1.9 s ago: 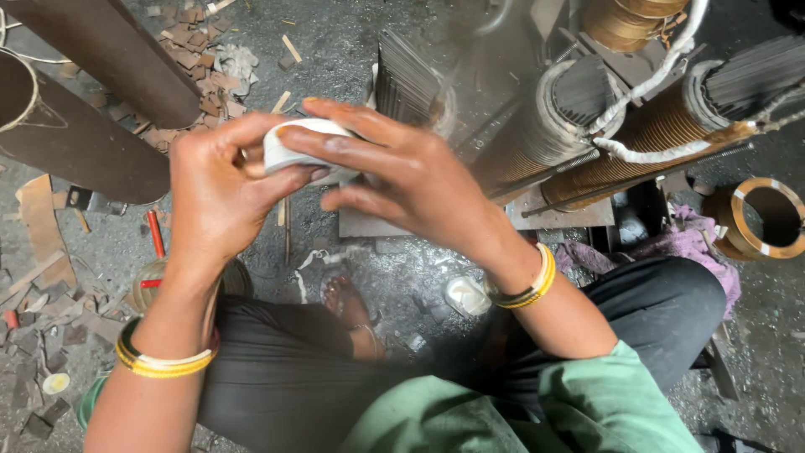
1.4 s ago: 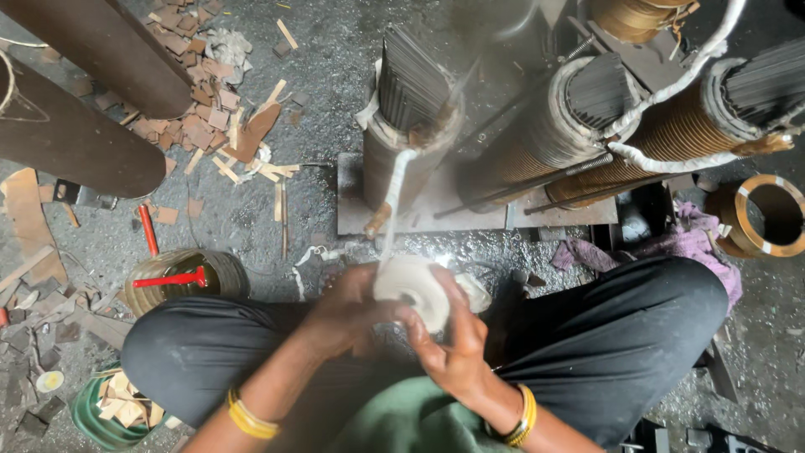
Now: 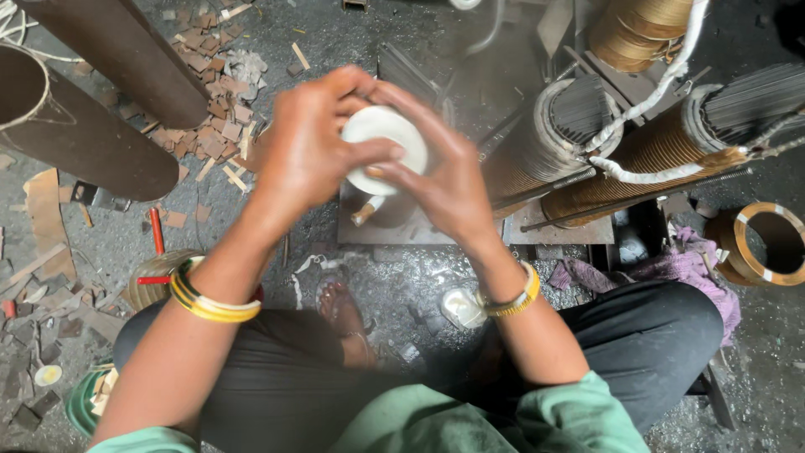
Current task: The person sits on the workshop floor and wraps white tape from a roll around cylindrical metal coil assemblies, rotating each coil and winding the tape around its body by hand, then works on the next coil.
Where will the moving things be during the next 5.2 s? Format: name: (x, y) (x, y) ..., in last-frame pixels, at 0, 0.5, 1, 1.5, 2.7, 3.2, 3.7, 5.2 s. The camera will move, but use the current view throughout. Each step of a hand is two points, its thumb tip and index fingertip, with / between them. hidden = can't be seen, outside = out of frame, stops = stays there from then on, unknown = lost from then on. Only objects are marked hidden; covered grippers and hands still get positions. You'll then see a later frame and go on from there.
white tape roll: (382, 148) (385, 236) (415, 153) (382, 219) (431, 213) (389, 215) (343, 189) (400, 214)
left hand: (391, 155)/(376, 112) (372, 245)/(382, 211) (410, 173)/(405, 109) (367, 230)/(377, 201) (381, 204)/(387, 158) (393, 219)/(399, 195) (326, 172)/(318, 161) (386, 214)/(389, 191)
right hand: (377, 174)/(392, 101) (372, 260)/(402, 237) (395, 183)/(433, 120) (375, 243)/(407, 216) (414, 224)/(447, 188) (414, 223)/(428, 198) (349, 194)/(292, 189) (391, 231)/(413, 197)

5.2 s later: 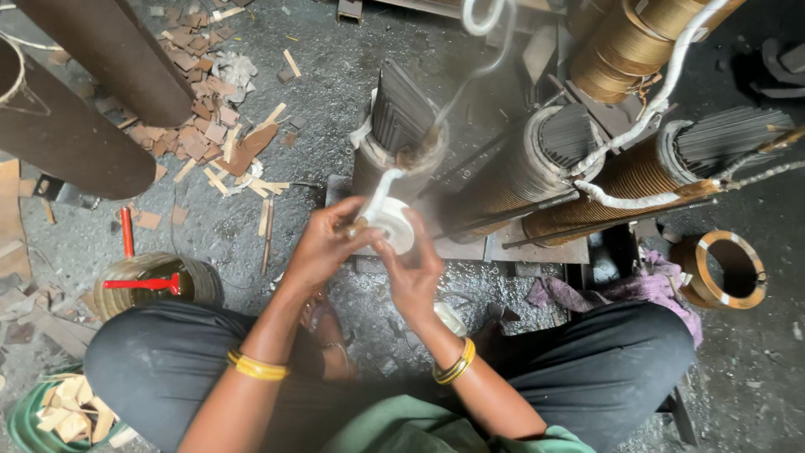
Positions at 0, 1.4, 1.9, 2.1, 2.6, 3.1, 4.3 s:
white tape roll: (390, 226) (326, 166) (411, 189) (435, 195) (369, 222) (336, 222) (428, 216)
short white-taped coil lead with copper tip: (379, 196) (374, 203) (365, 221) (374, 206) (384, 198) (384, 198) (373, 205)
left hand: (377, 226)/(380, 203) (397, 222)/(391, 204) (378, 202)/(374, 178) (376, 207)/(377, 176) (366, 224)/(366, 208) (323, 224)/(310, 210) (384, 226)/(389, 199)
right hand: (380, 243)/(404, 210) (333, 170)/(284, 173) (413, 208)/(388, 195) (421, 214)/(427, 188) (418, 223)/(412, 199) (337, 234)/(300, 230) (423, 222)/(440, 193)

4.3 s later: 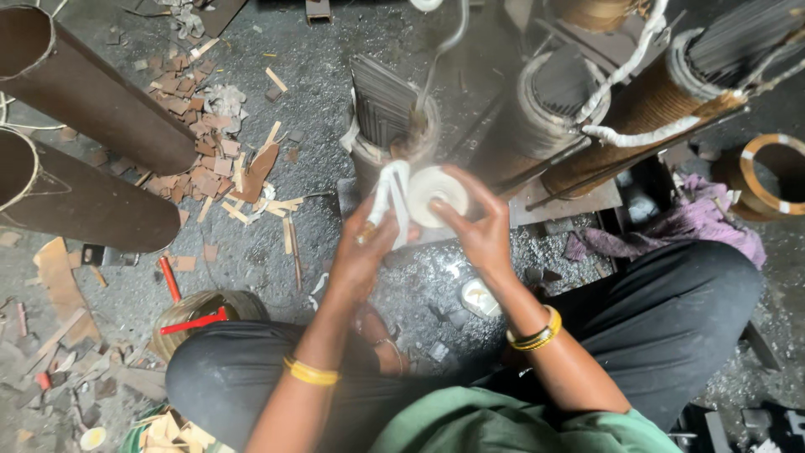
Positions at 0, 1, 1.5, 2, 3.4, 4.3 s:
white tape roll: (436, 198) (344, 236) (250, 332) (217, 447) (408, 215) (424, 222)
thin metal cutting blade: (511, 213) (511, 213) (511, 213) (511, 213) (505, 257) (382, 186)
short white-taped coil lead with copper tip: (381, 199) (381, 199) (377, 202) (373, 205) (381, 198) (399, 190)
left hand: (397, 217)/(395, 189) (334, 233)/(327, 215) (211, 324)/(246, 308) (194, 429)/(209, 451) (416, 215)/(390, 204) (431, 224)/(406, 211)
right hand: (433, 204)/(443, 171) (395, 187)/(402, 185) (394, 189)/(401, 190) (386, 188)/(403, 179) (499, 287)/(494, 284) (455, 179)/(436, 166)

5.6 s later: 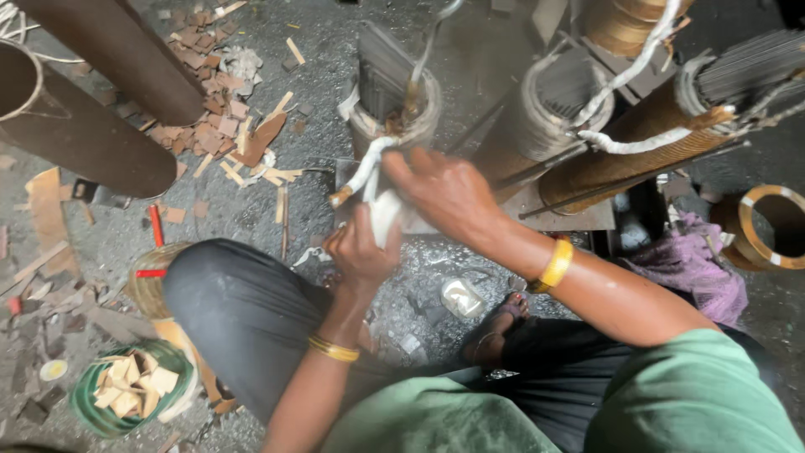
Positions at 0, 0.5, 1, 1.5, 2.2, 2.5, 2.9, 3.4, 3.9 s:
white tape roll: (384, 216) (394, 248) (340, 258) (325, 176) outside (289, 184) (487, 257) (592, 242) (641, 175)
short white-taped coil lead with copper tip: (362, 171) (362, 171) (362, 171) (362, 171) (362, 116) (354, 69) stops
long coil lead wire with white looped end: (430, 35) (430, 35) (430, 35) (433, 27) (435, 38) outside stops
left hand: (402, 220)/(377, 208) (398, 254)/(376, 237) (326, 239)/(287, 244) (335, 194)/(268, 159) outside (281, 196)/(264, 173) (377, 255)/(396, 222) (302, 184)/(326, 179) outside
right hand: (421, 184)/(411, 165) (441, 209)/(434, 190) (422, 196)/(431, 179) (442, 48)/(413, 54) (432, 64)/(408, 69) (457, 107)/(470, 72) (477, 273)/(485, 233) (577, 257)/(605, 219) (615, 182)/(683, 144)

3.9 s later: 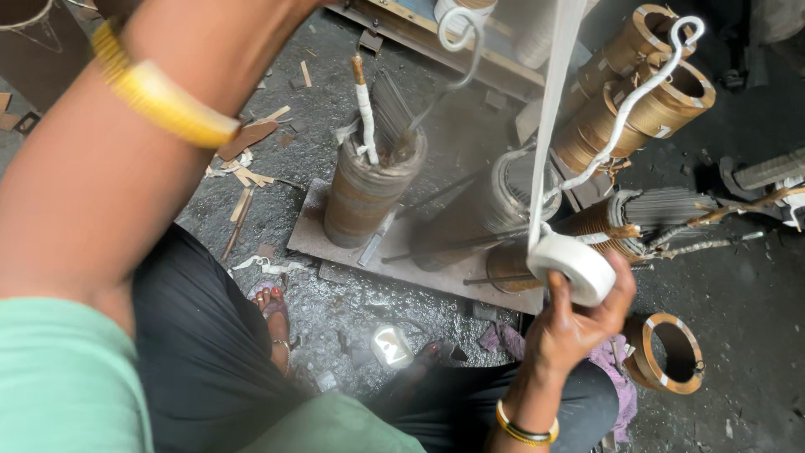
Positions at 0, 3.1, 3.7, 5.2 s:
white tape roll: (571, 269) hidden (458, 357) (518, 297)
left hand: (365, 20)/(376, 8) (378, 165)/(373, 148) (376, 171)/(372, 151) (434, 33)/(426, 7)

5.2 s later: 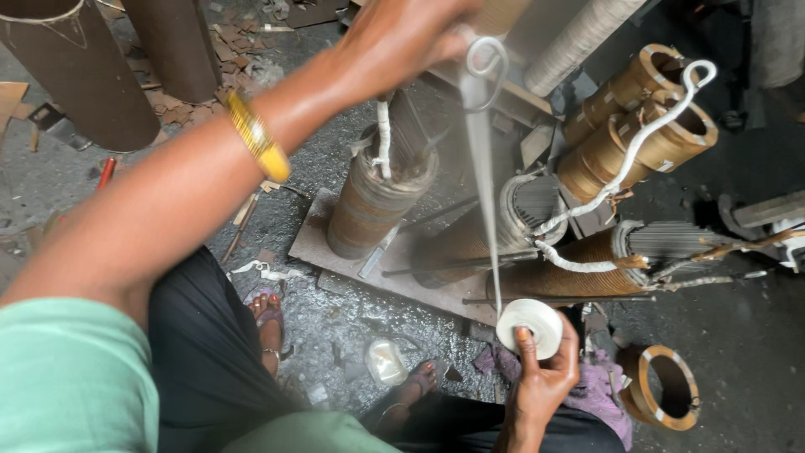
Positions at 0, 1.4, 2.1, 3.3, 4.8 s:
white tape roll: (530, 330) (460, 349) (466, 375) (398, 391) (252, 186)
long coil lead wire with white looped end: (481, 91) (481, 91) (481, 91) (481, 91) (459, 222)
left hand: (466, 59)/(460, 32) (393, 187)/(382, 184) (400, 196)/(399, 184) (404, 182)/(398, 176) (241, 193)/(241, 178)
right hand: (520, 328)/(552, 312) (451, 353)/(469, 331) (458, 381)/(477, 357) (395, 403)/(389, 363) (576, 266)/(489, 236)

